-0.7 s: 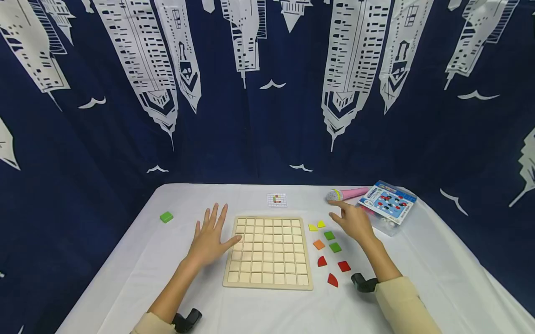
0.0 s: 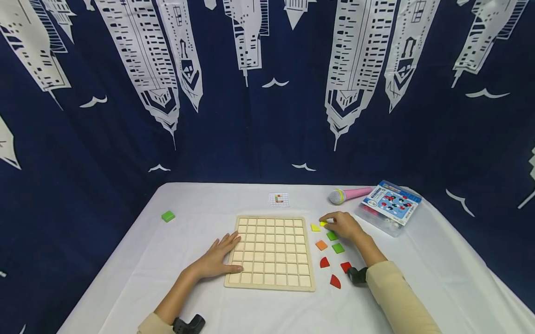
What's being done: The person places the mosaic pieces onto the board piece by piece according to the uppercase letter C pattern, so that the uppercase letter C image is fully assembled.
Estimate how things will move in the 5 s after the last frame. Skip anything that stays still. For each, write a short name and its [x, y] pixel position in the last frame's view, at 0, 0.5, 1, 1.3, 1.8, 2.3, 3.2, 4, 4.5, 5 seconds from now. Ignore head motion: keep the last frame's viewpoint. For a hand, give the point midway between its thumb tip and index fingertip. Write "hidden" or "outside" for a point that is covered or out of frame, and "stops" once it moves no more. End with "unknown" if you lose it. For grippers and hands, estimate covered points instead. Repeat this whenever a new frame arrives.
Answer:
yellow quarter-circle tile: [323, 224] [327, 224] [319, 214] [298, 216] [282, 225] [280, 229] stops
red square tile: [346, 266] [346, 266] [346, 266] [346, 266] [346, 266] [346, 266] [346, 266] [335, 251] [278, 220] [270, 229]
right hand: [329, 223] [335, 224] [324, 217] [304, 217] [287, 226] [284, 230] [337, 250] [339, 253] [285, 222] [276, 228]

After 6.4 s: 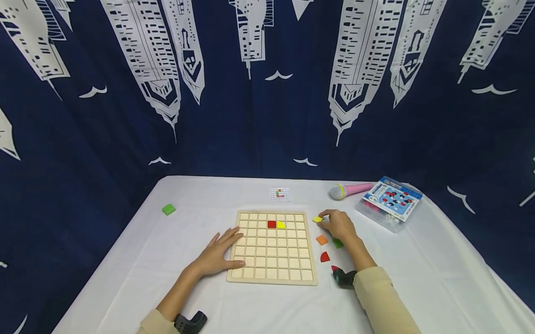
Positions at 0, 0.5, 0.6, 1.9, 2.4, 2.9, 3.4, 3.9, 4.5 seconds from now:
yellow quarter-circle tile: [317, 219] [272, 214] [264, 218] [263, 224] stops
green square tile: [332, 231] [332, 231] [332, 231] [332, 231] [332, 231] [333, 231] [317, 221] [269, 226] [262, 232]
right hand: [324, 220] [280, 215] [271, 218] [274, 222] [329, 219] [341, 231] [326, 223] [277, 226] [269, 231]

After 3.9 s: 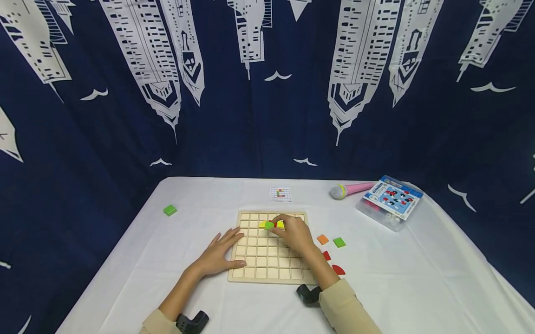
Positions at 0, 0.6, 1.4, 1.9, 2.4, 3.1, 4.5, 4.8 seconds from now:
green square tile: [339, 242] [339, 242] [339, 242] [339, 242] [321, 239] [264, 239] stops
right hand: [277, 226] [270, 231] [334, 233] [347, 242] [328, 241] [271, 240] [330, 251] [329, 257]

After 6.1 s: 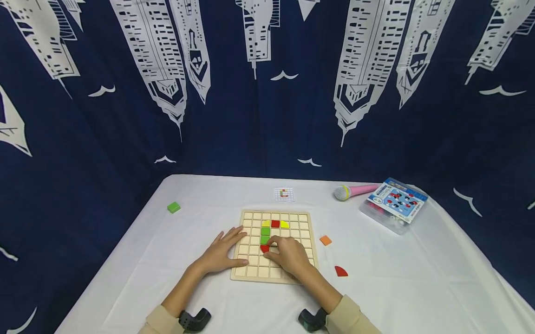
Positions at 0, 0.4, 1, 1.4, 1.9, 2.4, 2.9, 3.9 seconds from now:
orange square tile: [325, 240] [325, 240] [326, 240] [302, 242] [276, 249] stops
right hand: [271, 250] [282, 246] [331, 240] [308, 242] [282, 249] [292, 250] [344, 268] [347, 268]

